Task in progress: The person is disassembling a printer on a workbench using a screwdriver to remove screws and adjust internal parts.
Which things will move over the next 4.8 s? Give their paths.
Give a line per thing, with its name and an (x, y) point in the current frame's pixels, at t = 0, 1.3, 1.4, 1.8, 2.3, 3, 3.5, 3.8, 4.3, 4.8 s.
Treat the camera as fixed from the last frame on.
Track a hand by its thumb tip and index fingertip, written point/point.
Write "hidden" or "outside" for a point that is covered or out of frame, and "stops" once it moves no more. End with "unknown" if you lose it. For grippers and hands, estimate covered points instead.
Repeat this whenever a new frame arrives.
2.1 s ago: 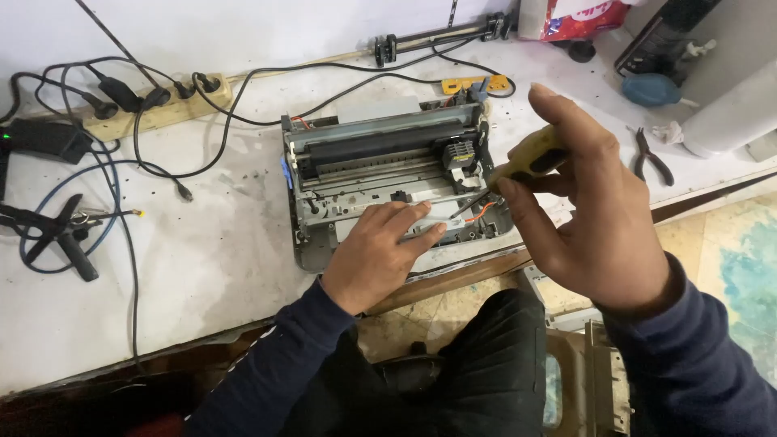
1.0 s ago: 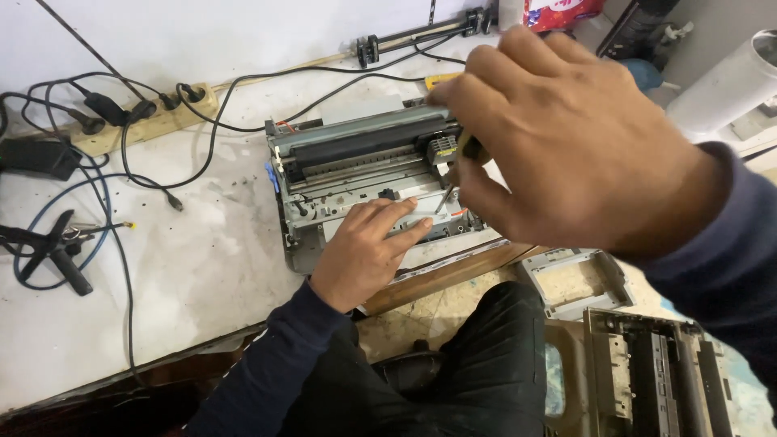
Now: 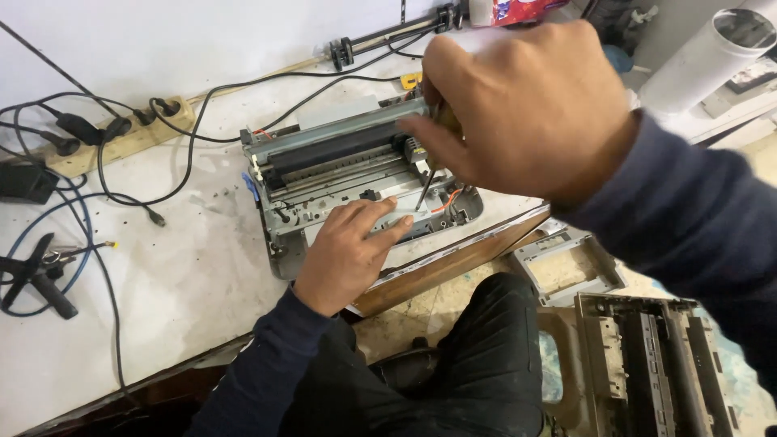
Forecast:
yellow-handled screwdriver: (444, 126) (429, 127) (434, 135) (431, 178) (446, 128) (445, 123) (441, 137) (435, 131) stops
left hand: (389, 235)/(408, 222) (386, 234)/(408, 221) (387, 235)/(408, 221) (388, 234)/(408, 220) (388, 232)/(409, 221) (387, 235)/(409, 219) (390, 238)/(407, 220) (398, 233)/(399, 208) (396, 234)/(401, 201) (405, 232)/(400, 195)
right hand: (403, 112)/(464, 88) (384, 129)/(450, 95) (390, 149)/(432, 84) (411, 113)/(462, 97) (412, 139)/(430, 51) (413, 106)/(475, 85) (398, 137)/(442, 77) (393, 135)/(465, 105) (429, 125)/(454, 95) (395, 137)/(465, 103)

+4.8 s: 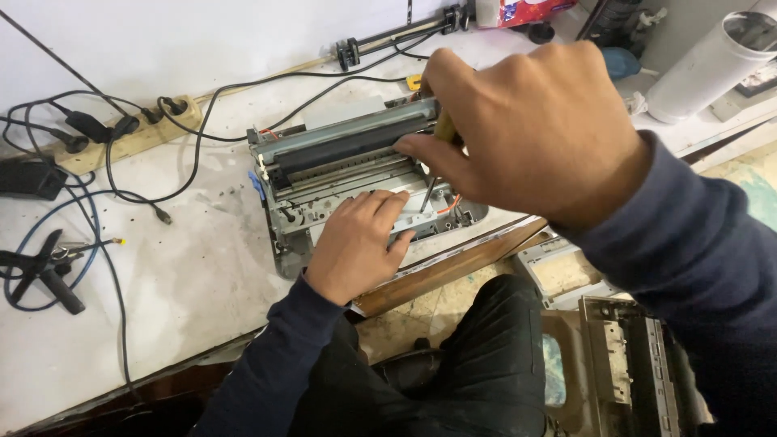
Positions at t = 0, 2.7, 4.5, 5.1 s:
yellow-handled screwdriver: (444, 132) (613, 310) (607, 300) (484, 328)
left hand: (410, 232)/(405, 196) outside/(580, 389) (216, 192)/(215, 190) (301, 335)/(303, 327)
right hand: (402, 137)/(472, 104) (612, 346)/(617, 305) (654, 296)/(649, 296) (541, 337)/(560, 313)

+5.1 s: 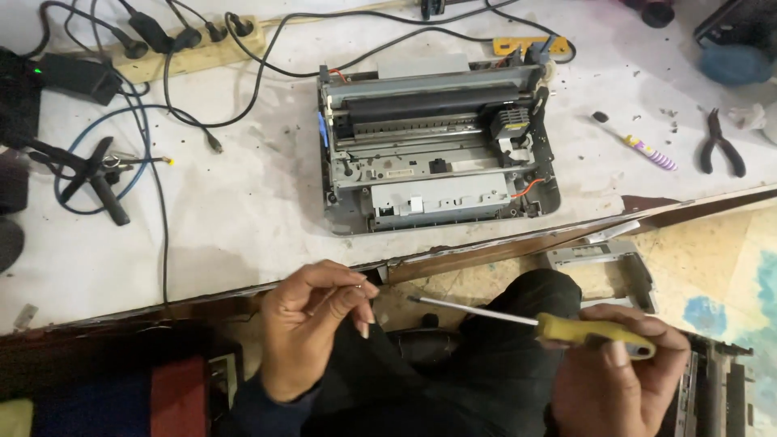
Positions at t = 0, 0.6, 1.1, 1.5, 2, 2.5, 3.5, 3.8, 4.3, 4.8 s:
yellow-handled screwdriver: (546, 325) (528, 342) (507, 345) (567, 336) (535, 220) (415, 175) (384, 159) (347, 162) (356, 166) (358, 150)
grey metal cover plate: (439, 197) (439, 197) (439, 197) (439, 197) (439, 197) (433, 200) (431, 202) (402, 204) (407, 211) (397, 209)
small silver screw: (361, 288) (397, 313) (371, 317) (404, 295) (395, 217) (339, 201) (322, 205) hidden hidden hidden
left hand: (359, 293)/(362, 286) (388, 312)/(396, 309) (370, 321)/(388, 305) (386, 267)/(373, 238) (396, 225)/(370, 184) (394, 219)/(367, 187) (395, 218)/(372, 190) stops
right hand: (616, 350)/(640, 329) (591, 361)/(619, 348) (568, 366)/(593, 354) (643, 366)/(684, 354) (603, 227)/(604, 188) (456, 171)/(481, 90) (373, 170)/(376, 97) (330, 154)/(346, 121) (292, 182)/(331, 88) (335, 151)/(357, 93)

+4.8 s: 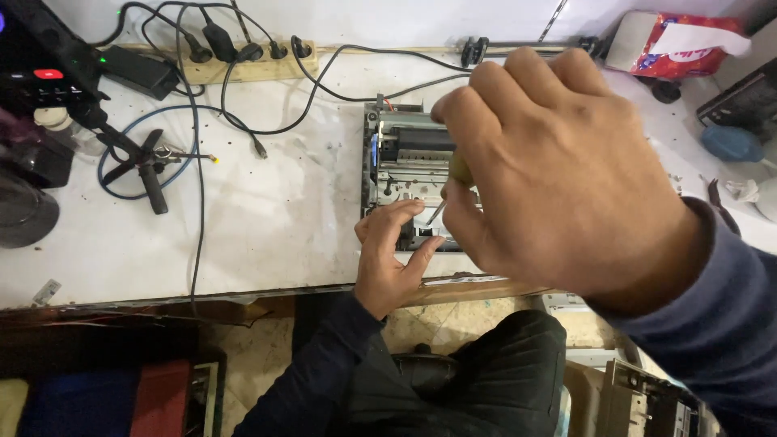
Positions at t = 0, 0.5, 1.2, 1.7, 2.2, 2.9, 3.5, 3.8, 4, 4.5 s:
yellow-handled screwdriver: (459, 172) (450, 177) (472, 151) (481, 156) (488, 164) (480, 154) (473, 168) (478, 162) stops
grey metal cover plate: (439, 232) (446, 236) (463, 230) (474, 234) (474, 233) (472, 235) (448, 233) (454, 232) (446, 231) (461, 233)
right hand: (437, 171)/(469, 125) (401, 178)/(443, 100) (446, 148)/(487, 105) (428, 148)/(494, 109) (453, 144)/(495, 133) (428, 145)/(500, 129) (440, 143)/(499, 147) (454, 139)/(504, 137) (467, 148)/(496, 128) (442, 161)/(503, 134)

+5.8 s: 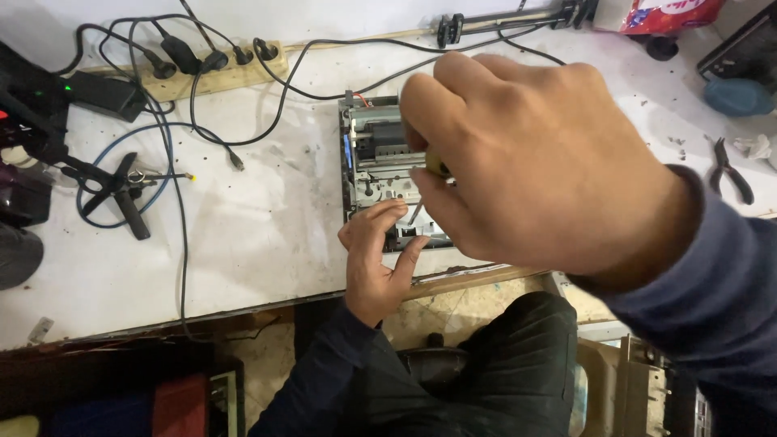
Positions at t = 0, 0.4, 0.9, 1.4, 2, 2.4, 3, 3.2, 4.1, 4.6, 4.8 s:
yellow-handled screwdriver: (435, 166) (458, 136) (557, 282) (562, 257) (546, 267) (545, 260) (547, 256) (547, 257) hidden hidden hidden
grey metal cover plate: (429, 228) (453, 229) (469, 224) (460, 220) stops
left hand: (425, 240)/(409, 214) (425, 242)/(408, 214) (427, 238)/(411, 211) (428, 237)/(413, 212) (428, 237)/(413, 213) (430, 237)/(415, 213) (433, 236)/(416, 212) (433, 237)/(417, 214) (451, 238)/(418, 212) stops
right hand: (415, 169)/(444, 125) (415, 152)/(466, 91) (509, 264)/(543, 249) (525, 228)/(542, 232) (508, 236)/(537, 225) (513, 231)/(537, 224) (512, 231)/(536, 227) (511, 231)/(533, 228) (509, 231)/(532, 233) (508, 236)/(532, 229) (509, 236)/(535, 227)

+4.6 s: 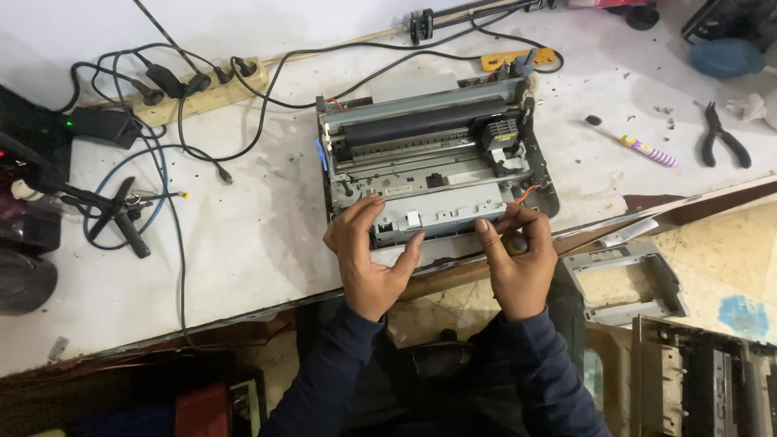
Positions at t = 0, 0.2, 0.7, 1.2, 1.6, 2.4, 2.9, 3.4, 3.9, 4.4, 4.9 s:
yellow-handled screwdriver: hidden hidden hidden hidden (559, 358) (494, 415) (536, 433) (532, 435) outside (546, 436) (546, 425)
small silver screw: hidden hidden hidden hidden hidden hidden (465, 357) (467, 364) (447, 372) (465, 354) (466, 340)
left hand: (420, 232)/(384, 205) (421, 232)/(385, 205) (421, 238)/(382, 204) (274, 190)/(266, 172) (292, 159)/(289, 149) (406, 329)/(410, 325) (460, 359)/(468, 348) (462, 363)/(473, 357) (489, 402)/(501, 374) (462, 266)/(467, 199) (453, 243)/(453, 188)
right hand: (485, 221)/(509, 212) (485, 221)/(511, 210) (512, 238)/(528, 227) (524, 349)/(528, 315) (601, 380)/(622, 359) (508, 434)/(491, 428) outside outside/(524, 435) outside outside/(540, 433) outside/(539, 427)

